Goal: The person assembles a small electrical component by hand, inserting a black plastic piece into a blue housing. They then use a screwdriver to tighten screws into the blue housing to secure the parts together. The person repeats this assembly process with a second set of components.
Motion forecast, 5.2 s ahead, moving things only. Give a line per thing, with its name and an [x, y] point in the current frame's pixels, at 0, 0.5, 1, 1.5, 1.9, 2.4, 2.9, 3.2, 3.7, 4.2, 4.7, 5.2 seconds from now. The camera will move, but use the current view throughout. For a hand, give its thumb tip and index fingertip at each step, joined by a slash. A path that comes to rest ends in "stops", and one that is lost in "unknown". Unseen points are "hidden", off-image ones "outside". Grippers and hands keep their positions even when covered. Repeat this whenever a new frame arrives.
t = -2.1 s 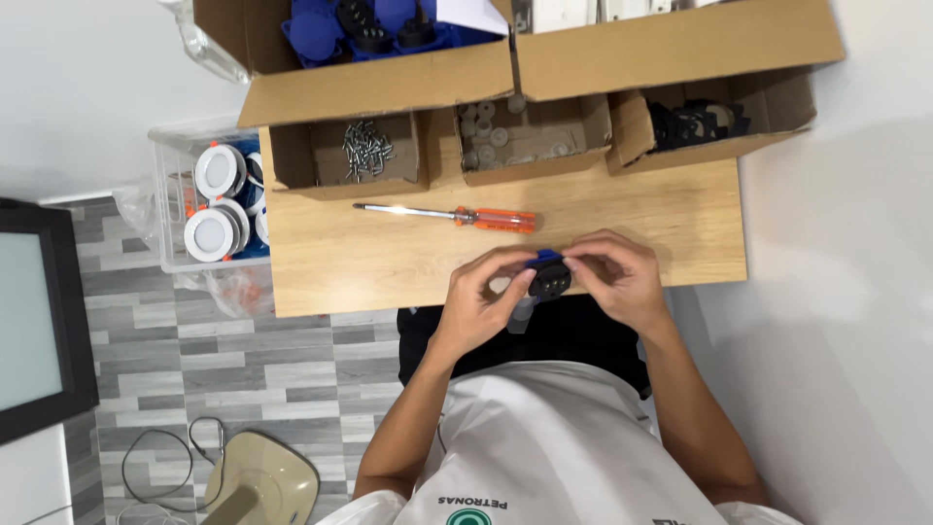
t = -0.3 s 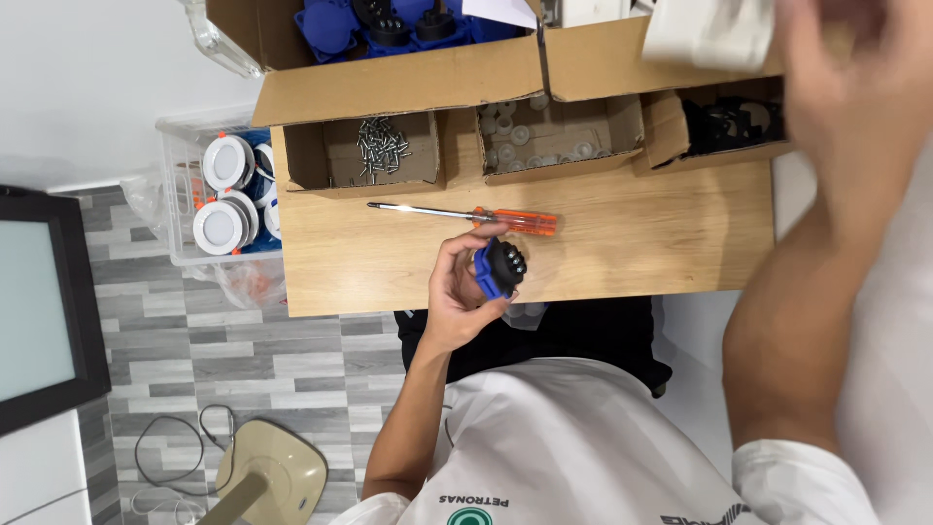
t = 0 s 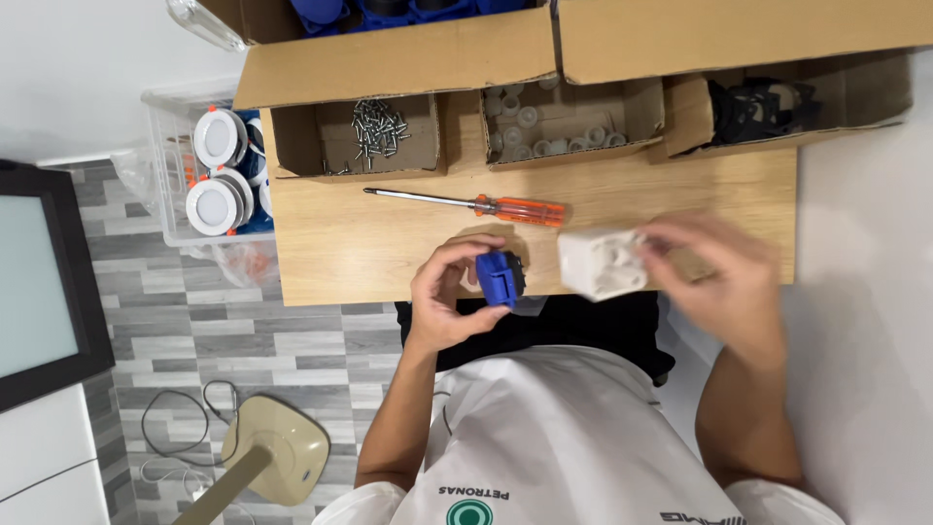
blue socket with black insert: [499, 277] [545, 284] [563, 278] [564, 274] [564, 273] [563, 271] [565, 271] [563, 272] [549, 274] [535, 284] [535, 294] [543, 313]
white plastic socket housing: [602, 264] [565, 262] [573, 263] [567, 269] [566, 267] [562, 264] [562, 268] [561, 269] [553, 270] [548, 270] [546, 276] [551, 279]
small white plastic cap: hidden hidden hidden hidden hidden hidden hidden [538, 109] [584, 205] [584, 272] [576, 279] [576, 280]
left hand: [508, 309]/[486, 253] [557, 309]/[534, 254] [571, 303]/[557, 247] [575, 296]/[562, 244] [575, 297]/[565, 242] [580, 295]/[576, 258] [572, 293]/[575, 254] [572, 293]/[575, 254] [561, 300]/[547, 249] [554, 306]/[531, 256] [549, 309]/[528, 263] [550, 319]/[534, 293]
right hand: [638, 250]/[641, 234] [587, 256]/[582, 243] [585, 298]/[584, 244] [574, 290]/[580, 247] [572, 289]/[578, 247] [593, 258]/[599, 201] [523, 104]/[540, 136] [543, 115]/[539, 115] [585, 222]/[587, 207] [583, 285]/[582, 266] [575, 287]/[575, 277] [576, 270]/[571, 281]

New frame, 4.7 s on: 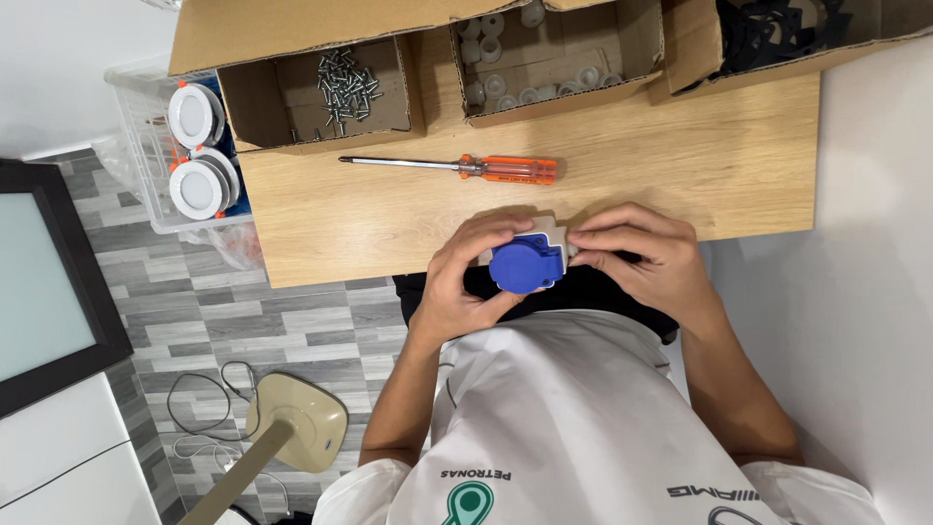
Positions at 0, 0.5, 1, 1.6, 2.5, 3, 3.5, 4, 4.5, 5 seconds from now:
blue socket with black insert: [525, 265] [534, 286] [502, 287] [493, 277] [507, 234] [507, 227] stops
white plastic socket housing: [536, 245] [541, 249] [513, 251] [505, 251] [503, 232] stops
small white plastic cap: [571, 245] [573, 245] [552, 251] [528, 242] hidden hidden hidden hidden hidden hidden
orange-handled screwdriver: [465, 166] [465, 166] [465, 166] [461, 166] [406, 67] [390, 78] [536, 100] [623, 212] [650, 216] [662, 224]
small metal screw: hidden hidden hidden hidden hidden [313, 80] [334, 89] [421, 226] [443, 234] [459, 246]
left hand: [542, 280]/[515, 232] [543, 291]/[523, 265] [520, 295]/[491, 262] [514, 290]/[482, 252] [519, 258]/[496, 206] [520, 253]/[492, 195] [519, 257]/[469, 184] [435, 231]/[420, 194] [449, 240]/[433, 232] [458, 249]/[450, 246]
right hand: [571, 253]/[570, 242] [572, 234]/[568, 246] [558, 264]/[552, 234] [512, 185]/[506, 156] [456, 96]/[459, 58] [430, 107]/[427, 60] [657, 128]/[710, 71] [760, 223]/[794, 181] [805, 226]/[820, 178] [807, 223]/[827, 183]

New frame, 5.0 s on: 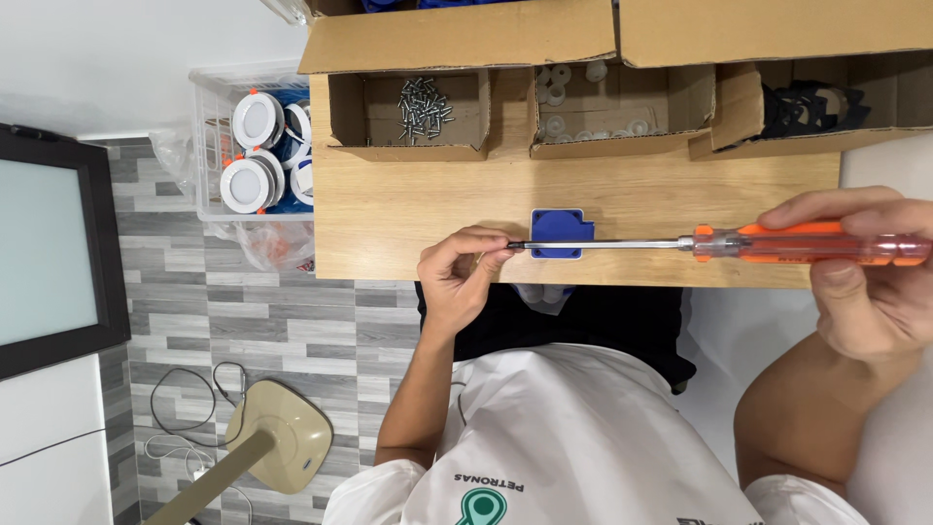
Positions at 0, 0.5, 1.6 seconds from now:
orange-handled screwdriver: [704, 244] [694, 247] [645, 186]
small metal screw: [513, 245] [515, 250] [580, 211]
left hand: [508, 252]/[502, 247] [512, 256]/[506, 254] [591, 266]/[566, 195]
right hand: [834, 255]/[853, 222] [822, 272]/[842, 219] [697, 192]/[739, 90]

